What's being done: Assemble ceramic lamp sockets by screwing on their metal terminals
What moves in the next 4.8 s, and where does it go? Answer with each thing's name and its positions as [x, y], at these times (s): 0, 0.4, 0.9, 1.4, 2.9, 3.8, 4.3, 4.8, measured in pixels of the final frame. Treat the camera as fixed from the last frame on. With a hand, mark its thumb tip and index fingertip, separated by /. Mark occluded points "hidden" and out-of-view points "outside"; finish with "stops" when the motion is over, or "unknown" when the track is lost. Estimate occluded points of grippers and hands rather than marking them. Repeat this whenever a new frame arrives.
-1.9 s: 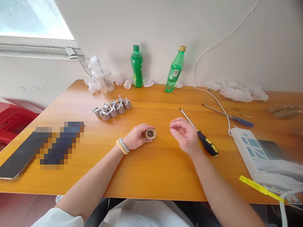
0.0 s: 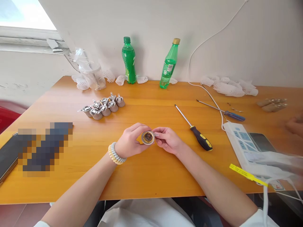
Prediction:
left hand: [151, 141]/[152, 132] [153, 142]/[156, 132] [154, 142]/[157, 132] [152, 141]/[155, 130] [152, 141]/[154, 131] [152, 142]/[154, 131] [152, 141]/[152, 130] [152, 141]/[150, 138]
right hand: [154, 134]/[153, 133] [155, 137]/[154, 135] [155, 136]/[154, 129] [160, 138]/[154, 127] [159, 133]/[153, 129] stops

